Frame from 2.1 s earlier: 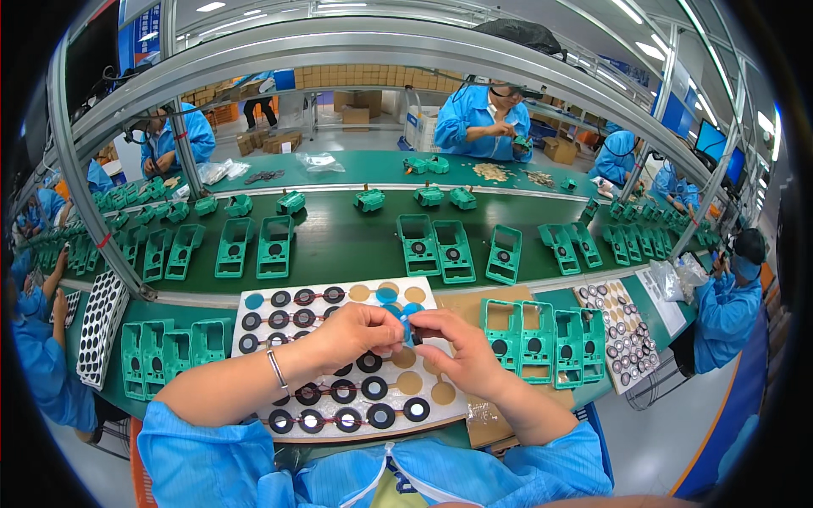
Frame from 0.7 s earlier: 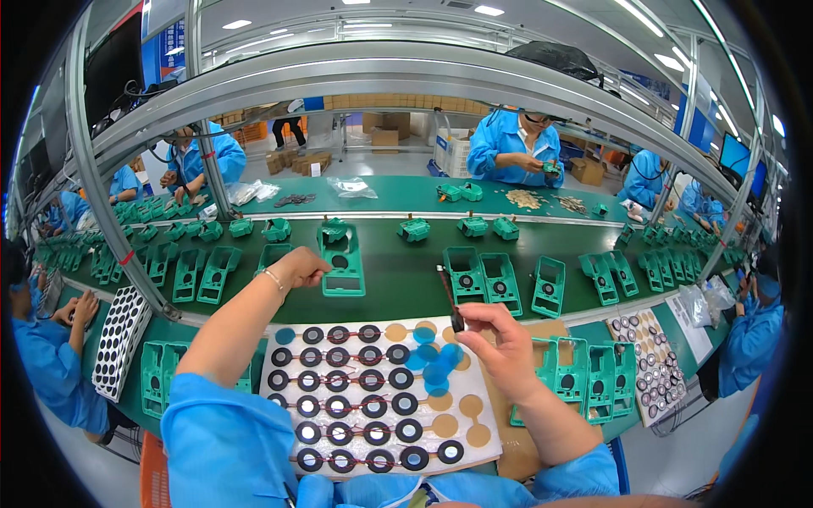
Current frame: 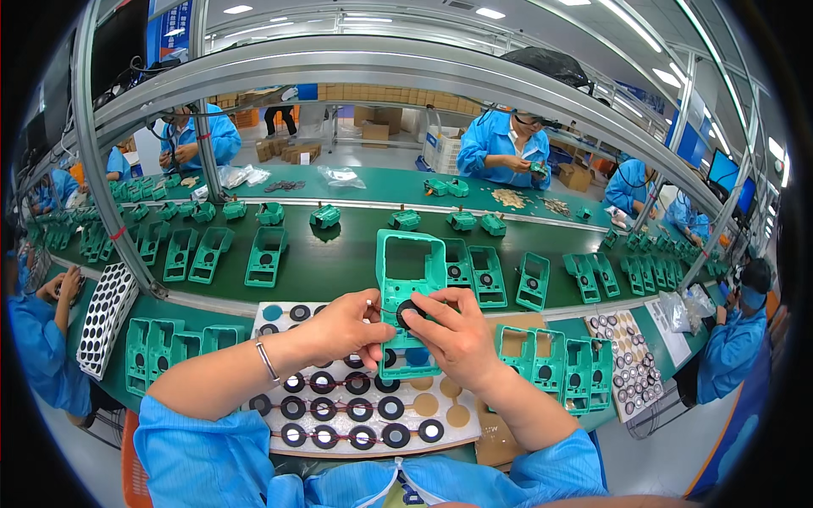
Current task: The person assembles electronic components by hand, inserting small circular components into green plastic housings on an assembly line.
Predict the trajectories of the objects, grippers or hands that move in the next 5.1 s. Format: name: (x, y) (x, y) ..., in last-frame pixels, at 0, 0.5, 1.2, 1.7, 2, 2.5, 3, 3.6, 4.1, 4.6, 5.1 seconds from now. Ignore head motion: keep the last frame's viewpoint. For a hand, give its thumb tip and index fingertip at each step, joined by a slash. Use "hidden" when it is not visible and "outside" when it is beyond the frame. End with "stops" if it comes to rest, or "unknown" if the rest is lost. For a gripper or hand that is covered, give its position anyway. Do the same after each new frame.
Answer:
green plastic housing: (412, 302) (413, 305) (406, 251) (373, 268) (391, 274) stops
green plastic housing: (264, 257) (264, 257) (264, 257) (264, 257) (264, 257) (264, 257) (264, 257) (264, 257) (295, 259) hidden hidden
round black speaker with wire: (409, 314) (415, 316) (401, 251) (369, 271) (374, 273) (387, 278) stops
round black speaker with wire: (431, 431) (431, 431) (431, 431) (434, 413) (436, 403) (440, 385) (442, 373) (484, 346) (486, 340) (452, 322) hidden
round blue backing film: hidden hidden hidden hidden hidden hidden hidden (420, 339) (418, 355) stops
left hand: (395, 330)/(391, 322) (402, 333)/(400, 322) (390, 263)/(385, 261) (357, 268)/(352, 266) (383, 289)/(377, 283) (430, 376)/(442, 378) (423, 372)/(426, 378) (409, 350)/(402, 351) (292, 243)/(286, 241) (324, 249)/(330, 247) (463, 245)/(469, 242)
right hand: (424, 332)/(410, 314) (427, 335)/(414, 316) (426, 280)/(433, 275) (424, 440)/(424, 429) (420, 433)/(419, 424) (442, 393)/(440, 375) (441, 392)/(448, 356) (497, 353)/(487, 328) (496, 351)/(486, 322) (429, 330)/(433, 308) (453, 340)/(454, 315)

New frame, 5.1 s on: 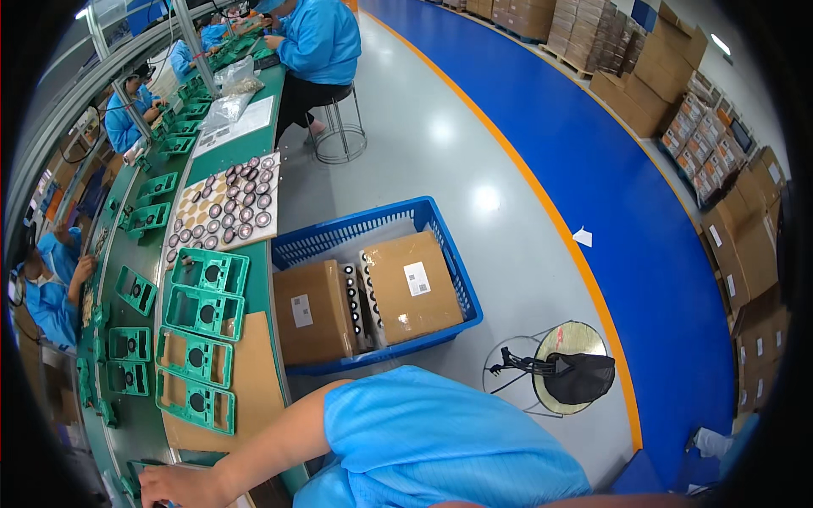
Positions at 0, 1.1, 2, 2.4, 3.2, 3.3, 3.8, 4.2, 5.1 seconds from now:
right hand: outside outside outside outside (135, 505)/(135, 499) (127, 489)/(127, 479) outside outside outside

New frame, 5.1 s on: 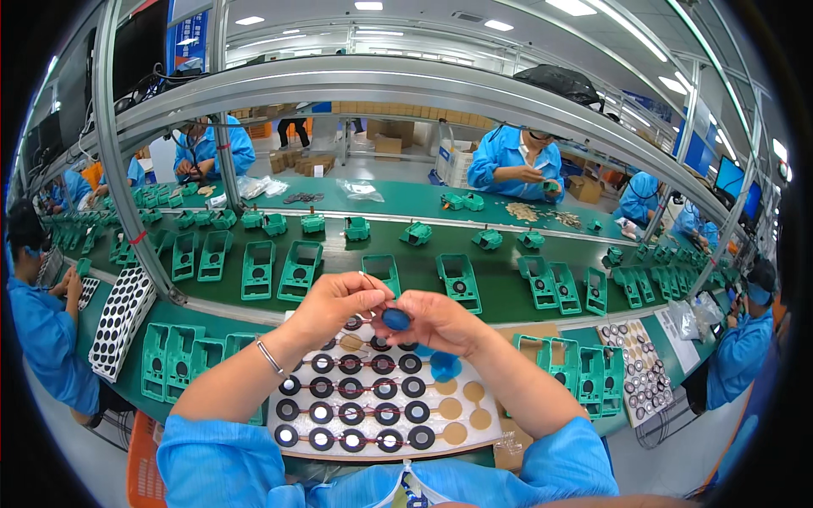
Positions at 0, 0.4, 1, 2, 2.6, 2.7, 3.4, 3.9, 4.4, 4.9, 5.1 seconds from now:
green plastic housing: (299, 271) (299, 271) (299, 271) (315, 272) (348, 247) (368, 254) (432, 321) (437, 327) (438, 329) (441, 305) (422, 273)
round black speaker with wire: (395, 319) (417, 320) (441, 339) (503, 310) (477, 300) (470, 305) (427, 333) (434, 339) (437, 340) (437, 319) (418, 278)
round blue backing film: (395, 319) (413, 320) (433, 338) (447, 356) stops
left hand: (380, 295)/(386, 297) (398, 320)/(401, 318) (423, 340)/(425, 343) (306, 276)/(296, 271) (338, 262)/(332, 263) (356, 274)/(353, 272) (421, 358)/(421, 335) (428, 362)/(426, 344) (431, 363)/(430, 345) (431, 344)/(423, 320) (406, 293)/(399, 277)
right hand: (407, 298)/(393, 308) (417, 336)/(415, 312) (446, 352)/(447, 325) (513, 317)/(509, 301) (484, 312)/(485, 294) (473, 317)/(475, 298) (438, 348)/(432, 332) (448, 356)/(436, 339) (449, 356)/(436, 338) (442, 313)/(436, 304) (445, 283)/(444, 283)

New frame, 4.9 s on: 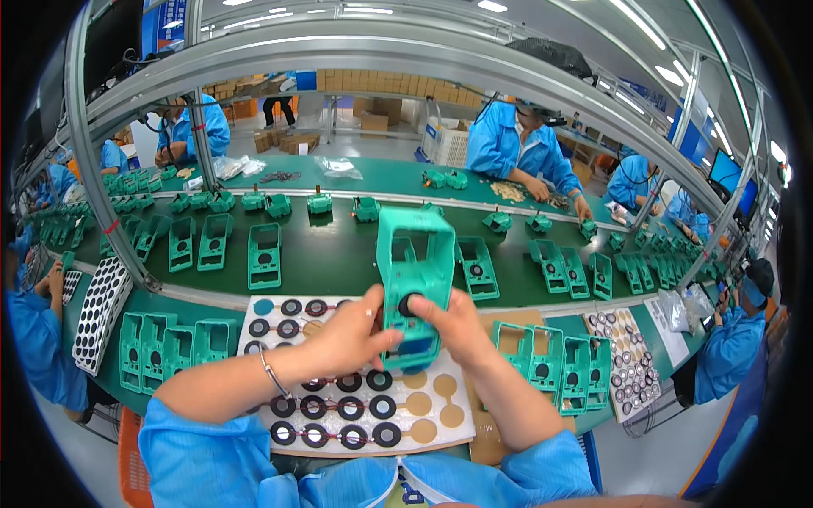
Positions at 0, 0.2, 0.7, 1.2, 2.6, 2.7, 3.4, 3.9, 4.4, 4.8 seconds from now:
green plastic housing: (413, 290) (395, 254) (334, 260) (359, 261) stops
round black speaker with wire: (410, 305) (393, 259) (333, 265) (358, 270) stops
round black speaker with wire: hidden hidden hidden (377, 328) (426, 333) (439, 335) (530, 342) (519, 365) stops
left hand: (398, 334)/(391, 307) (375, 277)/(368, 259) (324, 265)/(315, 267) (331, 282)/(328, 283) (408, 320)/(408, 329) (408, 320)/(407, 329) (387, 321)/(395, 315) (417, 338)/(420, 331) (462, 422)/(464, 413) (482, 447)/(472, 423)
right hand: (412, 300)/(407, 289) (417, 267)/(416, 266) (376, 332)/(371, 327) (378, 316)/(376, 310) (421, 345)/(422, 316) (431, 342)/(432, 313) (511, 356)/(514, 339) (506, 381)/(507, 369) stops

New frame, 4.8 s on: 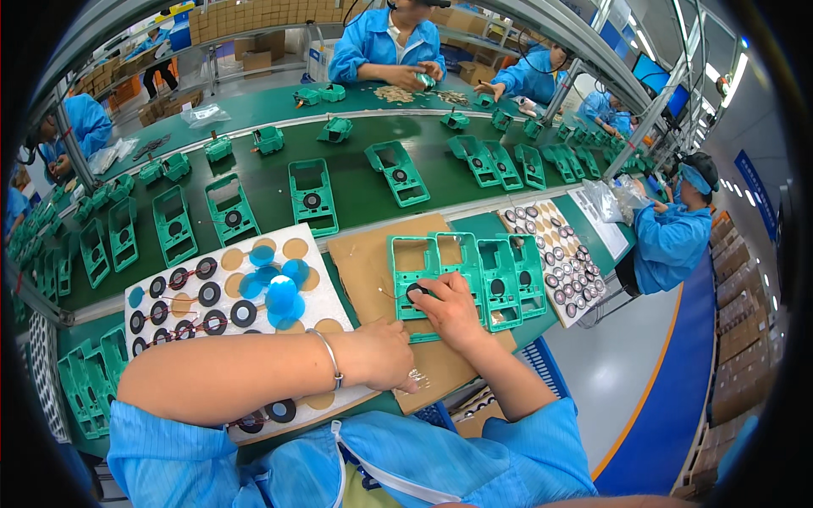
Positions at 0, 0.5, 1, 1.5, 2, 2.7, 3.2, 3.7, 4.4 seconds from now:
green plastic housing: (311, 197) (311, 197) (311, 197) (311, 197) (320, 199) (327, 168) stops
green plastic housing: (231, 210) (231, 210) (231, 210) (231, 210) (231, 210) (332, 180) (369, 168) (386, 164) (386, 164)
green plastic housing: (415, 288) (415, 288) (422, 290) (382, 181) (375, 154) stops
round black speaker with wire: (232, 218) (232, 218) (232, 218) (232, 218) (232, 218) (334, 182) (358, 175) (386, 166) (386, 166)
round black speaker with wire: (417, 292) (423, 282) (429, 300) (402, 226) (376, 155) stops
left hand: (410, 389)/(393, 361) (408, 390)/(388, 366) (392, 387)/(389, 349) (229, 413)/(229, 351) (156, 371)/(143, 314) (137, 373)/(125, 330) (166, 350)/(160, 332) (187, 326)/(184, 313) (201, 318)/(197, 311)
right hand: (424, 308)/(416, 294) (424, 312)/(416, 294) (414, 318)/(412, 279) (392, 215)/(377, 186) (303, 193)/(290, 171) (353, 194)/(330, 174) (335, 176)/(328, 166) (237, 324)/(236, 320) (202, 300)/(208, 298)

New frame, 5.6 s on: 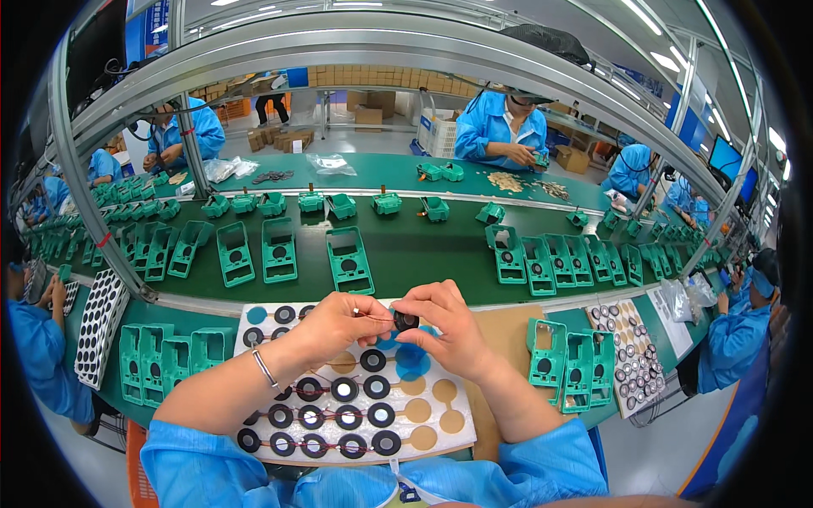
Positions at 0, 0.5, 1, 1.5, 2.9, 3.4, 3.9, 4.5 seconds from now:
green plastic housing: (348, 260) (348, 260) (359, 262) (362, 250) (419, 283) (428, 273) (461, 257) (457, 271)
round black speaker with wire: (405, 320) (457, 275) (454, 273) (454, 269) (418, 293) (425, 292) (462, 260) (456, 273)
left hand: (389, 322)/(390, 328) (379, 335)/(379, 333) (343, 248)/(335, 247) (351, 247)/(349, 252) (402, 309)/(398, 289) (409, 310)/(403, 284) (376, 279)/(371, 276) (368, 274)/(362, 271)
right hand: (403, 336)/(399, 305) (463, 281)/(455, 256) (455, 288)/(448, 254) (453, 283)/(454, 263) (430, 313)/(418, 295) (426, 290)/(422, 279) (467, 257)/(479, 248) (363, 357)/(355, 341)

